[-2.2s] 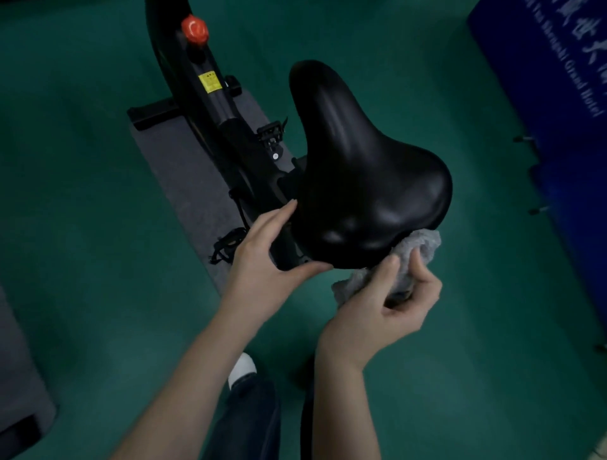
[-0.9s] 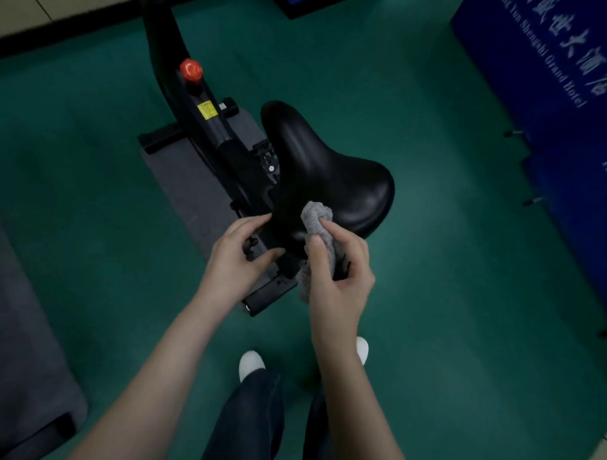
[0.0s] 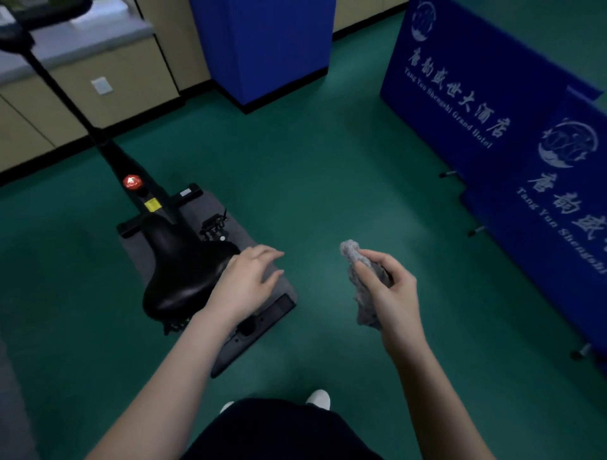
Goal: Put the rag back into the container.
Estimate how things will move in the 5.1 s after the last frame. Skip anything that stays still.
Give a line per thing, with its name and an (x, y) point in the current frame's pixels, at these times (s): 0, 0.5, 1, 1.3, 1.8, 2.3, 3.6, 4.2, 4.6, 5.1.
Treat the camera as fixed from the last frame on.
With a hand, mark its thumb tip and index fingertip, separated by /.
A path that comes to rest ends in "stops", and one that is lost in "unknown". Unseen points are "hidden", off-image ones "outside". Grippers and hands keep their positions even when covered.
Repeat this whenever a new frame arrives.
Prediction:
gray rag: (365, 283) (414, 230) (360, 136) (337, 108) (348, 45) (290, 21) outside outside outside outside
left hand: (281, 268)/(282, 250) (335, 234)/(331, 223) (307, 167)/(299, 163) (295, 148)/(284, 151) (312, 85)/(298, 91) (266, 45)/(251, 68) outside/(163, 1) outside outside outside
right hand: (354, 263)/(352, 253) (407, 214)/(404, 210) (350, 126)/(347, 124) (326, 101)/(323, 98) (337, 40)/(336, 35) (280, 15)/(278, 12) outside outside outside outside

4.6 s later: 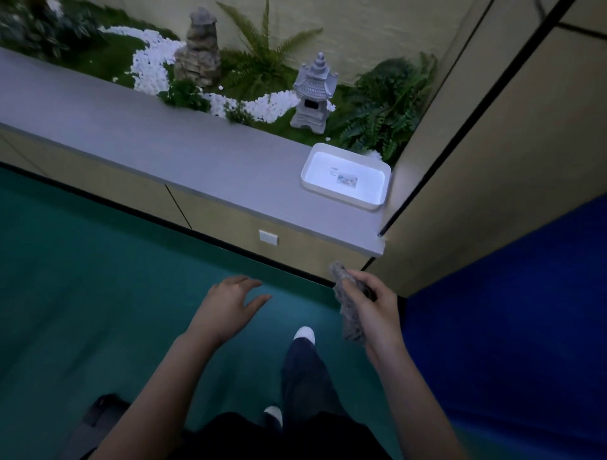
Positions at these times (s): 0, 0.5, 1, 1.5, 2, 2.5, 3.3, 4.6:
gray rag: (349, 302) (362, 190) (341, 125) (317, 88) (330, 90) (338, 94) (347, 109) (350, 126)
left hand: (273, 294)/(258, 285) (297, 191)/(288, 188) (308, 126)/(306, 129) (322, 72)/(329, 89) (326, 75)/(334, 77) (336, 79)/(344, 79) (339, 96)/(337, 104) (342, 106)/(345, 109)
right hand: (343, 278)/(344, 273) (357, 173)/(356, 169) (339, 112)/(340, 111) (323, 82)/(320, 71) (347, 93)/(352, 79) (351, 88)/(338, 99) (364, 101)/(366, 103) (363, 124)/(356, 129)

